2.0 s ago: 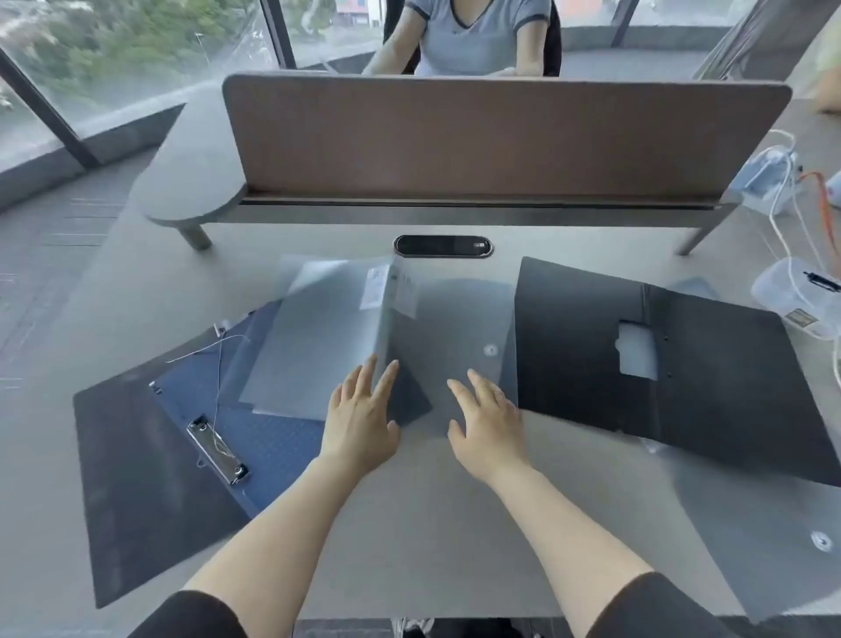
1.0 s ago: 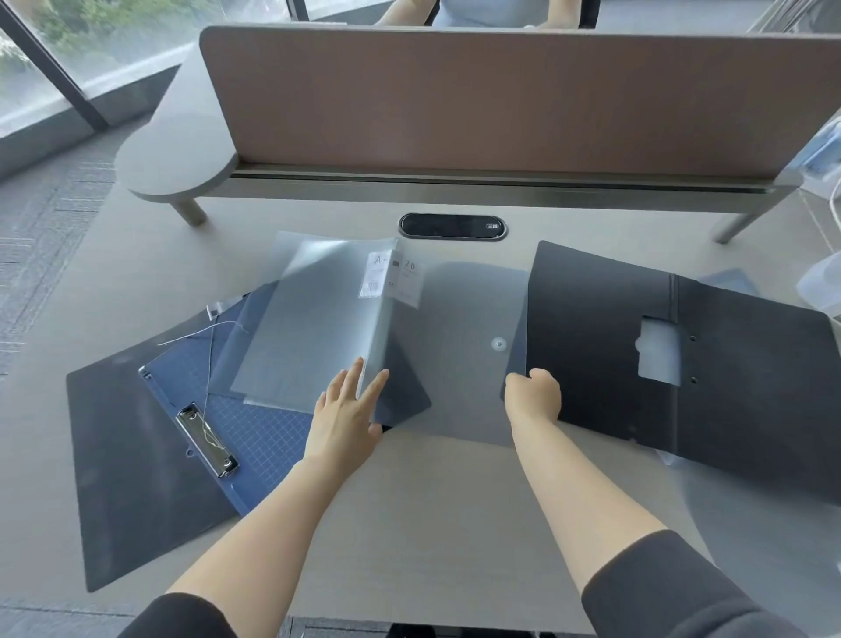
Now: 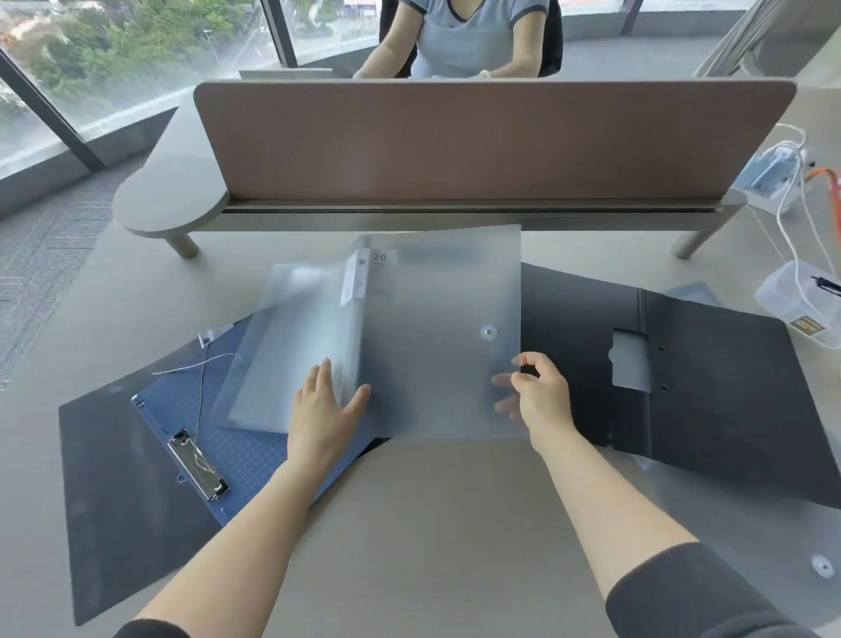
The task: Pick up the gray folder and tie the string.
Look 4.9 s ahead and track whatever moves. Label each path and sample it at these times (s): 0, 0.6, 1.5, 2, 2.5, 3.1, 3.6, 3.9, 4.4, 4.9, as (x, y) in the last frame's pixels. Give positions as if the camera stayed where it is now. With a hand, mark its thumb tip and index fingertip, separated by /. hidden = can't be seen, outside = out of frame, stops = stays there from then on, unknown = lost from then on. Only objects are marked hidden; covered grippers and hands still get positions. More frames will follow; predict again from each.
translucent gray folder with string: (388, 339) (425, 287) (485, 372) (471, 416) (462, 421) stops
left hand: (363, 387)/(324, 360) (352, 313)/(340, 319) (427, 382)/(431, 373) (422, 424)/(423, 417) (411, 430)/(388, 386) (484, 449)/(484, 394) stops
right hand: (524, 385)/(513, 366) (521, 349)/(516, 336) (576, 395)/(580, 401) (568, 438)/(555, 426) (563, 436)/(568, 453) (537, 401)/(534, 404) (497, 402)/(497, 413) (526, 425)/(529, 435) (535, 396)/(533, 408) (515, 389)/(523, 398)

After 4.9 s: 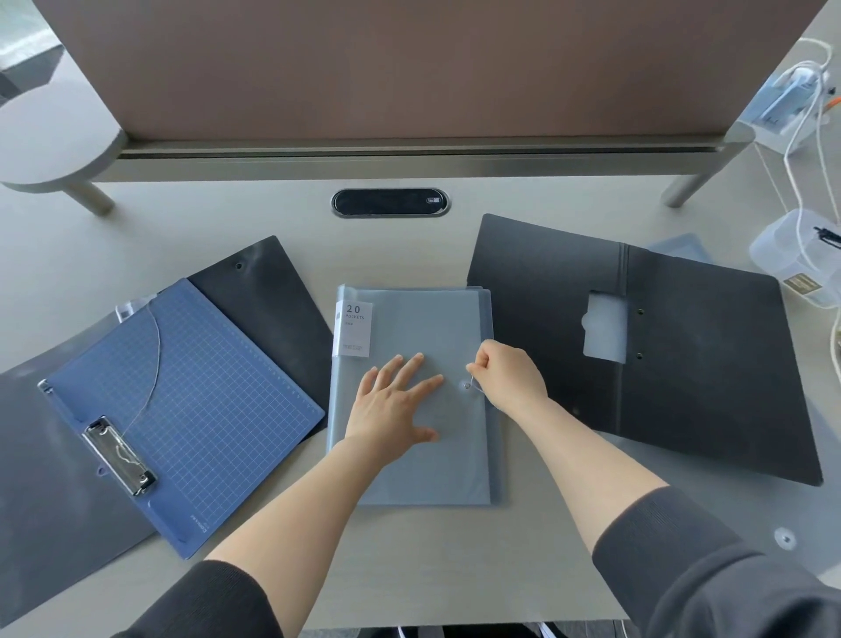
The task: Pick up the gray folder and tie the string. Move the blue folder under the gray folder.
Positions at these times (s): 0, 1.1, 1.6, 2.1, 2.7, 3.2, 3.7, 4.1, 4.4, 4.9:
translucent gray folder with string: (414, 392) (412, 387) (412, 387) (412, 387) (412, 387) (412, 387) (409, 396) (412, 398) (395, 394) (231, 408)
blue clipboard folder: (181, 412) (181, 412) (181, 412) (176, 418) (192, 431) stops
left hand: (438, 429)/(440, 369) (310, 438)/(287, 403) (186, 472)/(136, 453) (136, 467)/(90, 460) (137, 468)/(111, 449) (246, 400)/(251, 387) (334, 401)/(330, 407) (341, 392)/(324, 403) (317, 379)/(312, 390) (130, 428)/(133, 433)
right hand: (476, 363)/(484, 373) (419, 392)/(408, 388) (294, 414)/(294, 388) (279, 395)/(292, 388) (296, 416)/(293, 424) (394, 375)/(401, 352) (489, 399)/(499, 380) (501, 408)/(496, 404) (483, 390)/(471, 385) (316, 380)/(313, 375)

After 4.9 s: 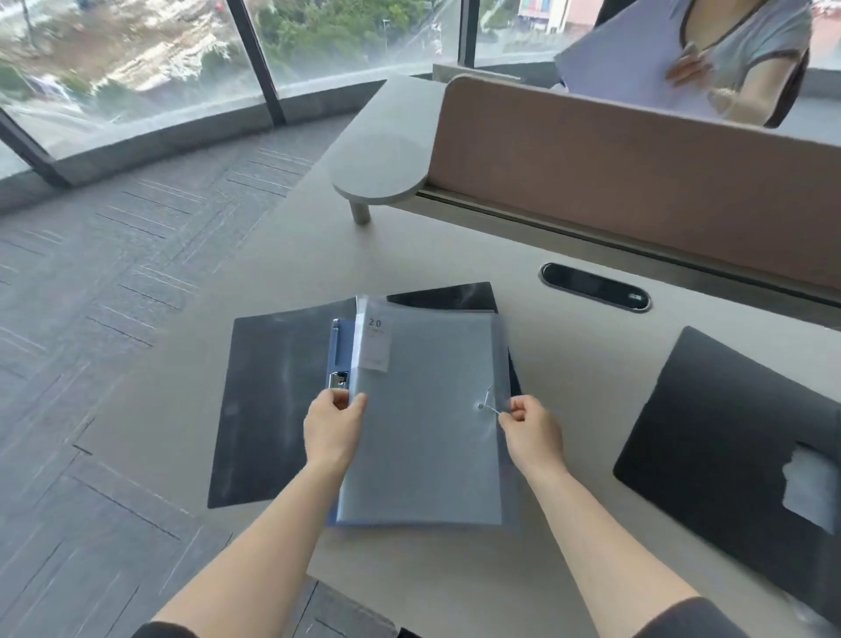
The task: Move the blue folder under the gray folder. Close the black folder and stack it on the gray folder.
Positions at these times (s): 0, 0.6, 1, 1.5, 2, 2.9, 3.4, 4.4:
translucent gray folder with string: (428, 410) (397, 412) (398, 415) (456, 418) (552, 459) (622, 499) (622, 503) (637, 485)
blue clipboard folder: (342, 349) (342, 349) (393, 522) (443, 530) (532, 576) (591, 618) (585, 618) (561, 595)
left hand: (359, 395)/(354, 399) (331, 406)/(326, 406) (334, 406)/(325, 405) (398, 404)/(387, 400) (494, 435)/(481, 428) (560, 470)/(544, 457) (558, 469)/(542, 457) (384, 434)/(358, 393)
right hand: (505, 416)/(503, 411) (482, 420)/(485, 414) (476, 425)/(475, 420) (535, 438)/(529, 437) (638, 497)/(623, 491) (720, 544)/(704, 520) (714, 528)/(730, 509) (492, 415)/(510, 387)

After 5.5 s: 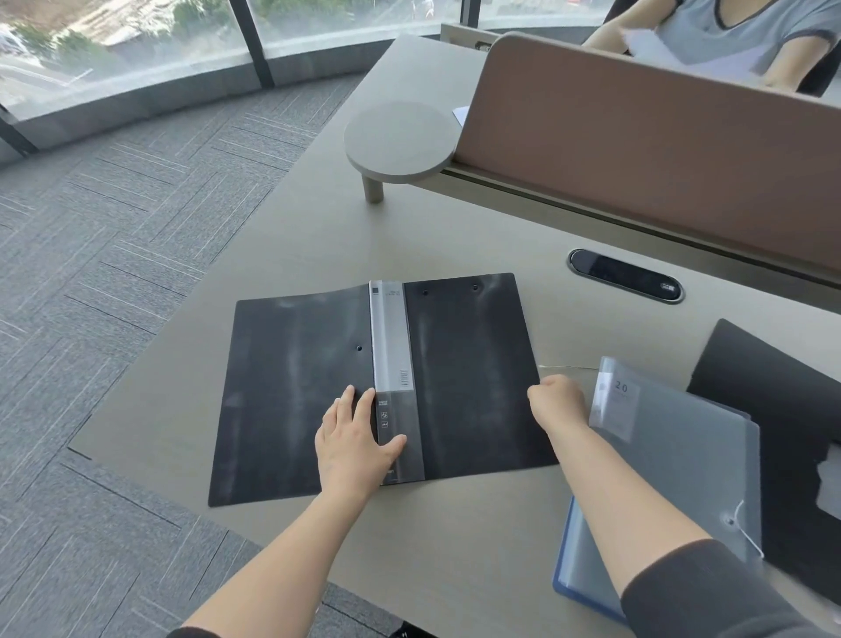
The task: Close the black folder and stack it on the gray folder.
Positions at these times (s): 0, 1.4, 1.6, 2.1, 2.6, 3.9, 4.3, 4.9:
black folder with gray spine: (388, 384) (470, 312) (473, 304) (533, 357) (613, 416) (644, 500) (640, 497) (613, 480)
left hand: (399, 430)/(365, 387) (393, 328)/(365, 304) (414, 326)/(402, 302) (497, 375)/(489, 354) (586, 418)/(579, 404) (641, 488)/(613, 469) (630, 480)/(590, 456) (591, 463)/(568, 451)
right hand: (543, 408)/(547, 397) (575, 359)/(580, 343) (594, 358)/(600, 341) (677, 389)/(671, 376) (762, 478)/(758, 453) (777, 564)/(768, 537) (768, 574)/(762, 561) (722, 551)/(768, 554)

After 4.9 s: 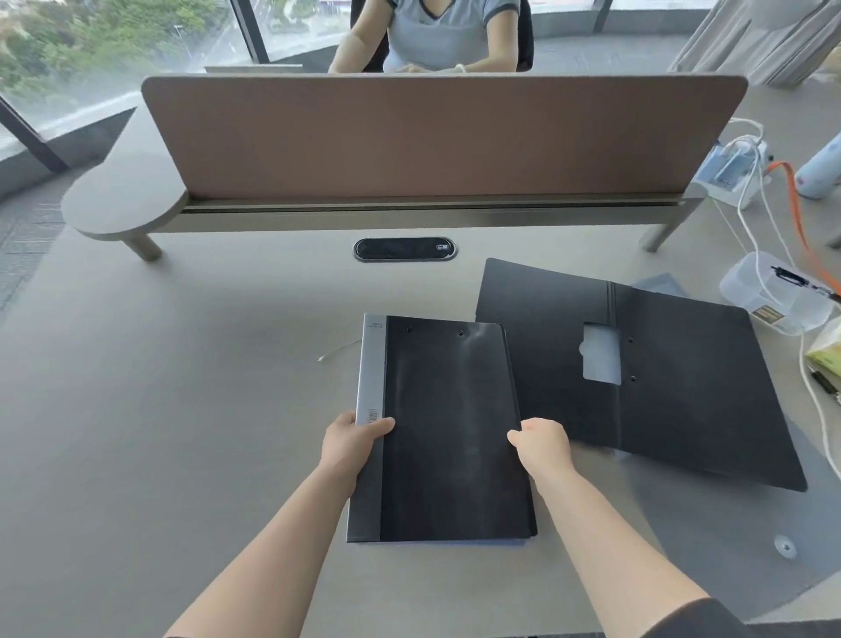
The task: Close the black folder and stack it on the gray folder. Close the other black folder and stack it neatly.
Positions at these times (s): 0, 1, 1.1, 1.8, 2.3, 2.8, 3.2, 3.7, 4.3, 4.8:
black folder with gray spine: (440, 428) (320, 419) (321, 420) (304, 408) stops
black folder with cutout: (631, 368) (631, 368) (631, 368) (631, 368) (631, 368) (631, 368) (631, 368) (616, 363) (664, 332) (641, 285)
left hand: (393, 424)/(378, 422) (265, 424)/(259, 418) (262, 424)/(253, 415) (301, 371)/(288, 347) (500, 398)/(498, 374) (622, 426)/(601, 373) (623, 428)/(605, 373) (618, 419)/(600, 371) (621, 328)/(567, 300) (610, 319)/(588, 281)
right hand: (518, 448)/(536, 435) (397, 430)/(402, 427) (392, 426)/(400, 421) (449, 417)/(449, 414) (604, 408)/(602, 390) (726, 416)/(752, 391) (762, 429)/(793, 409) (783, 422)/(775, 416) (783, 383)/(785, 373) (719, 336)/(722, 323)

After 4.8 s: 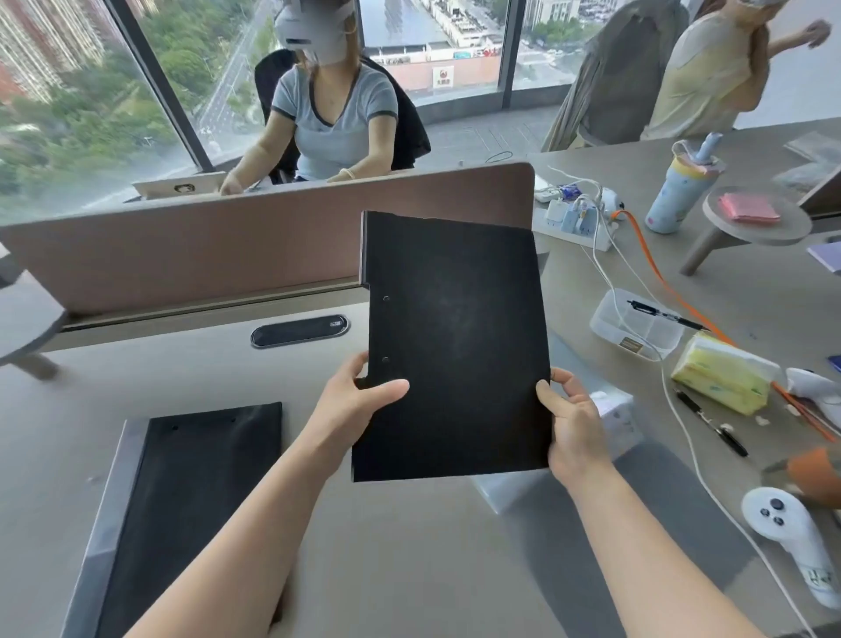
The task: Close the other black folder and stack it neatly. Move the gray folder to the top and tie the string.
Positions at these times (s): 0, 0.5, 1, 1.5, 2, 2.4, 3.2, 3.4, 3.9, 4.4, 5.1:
black folder with cutout: (455, 349) (433, 381) (411, 409) (316, 434) (220, 493) (212, 518) (215, 520) (210, 499) stops
left hand: (408, 390)/(400, 354) (384, 430)/(388, 408) (363, 451)/(366, 428) (239, 482)/(246, 464) (106, 546)/(119, 540) (97, 562)/(99, 565) (100, 563)/(77, 570) (99, 541)/(81, 539) (262, 487)/(264, 468) (452, 491)/(453, 449) (500, 508)/(503, 439)
right hand: (537, 383)/(533, 372) (510, 409)/(505, 403) (486, 425)/(475, 408) (392, 447)/(383, 435) (287, 518)/(282, 510) (267, 540)/(265, 530) (264, 539)/(281, 522) (269, 526)/(286, 516) (380, 497)/(380, 485) (555, 469)/(578, 430) (622, 431)/(649, 403)

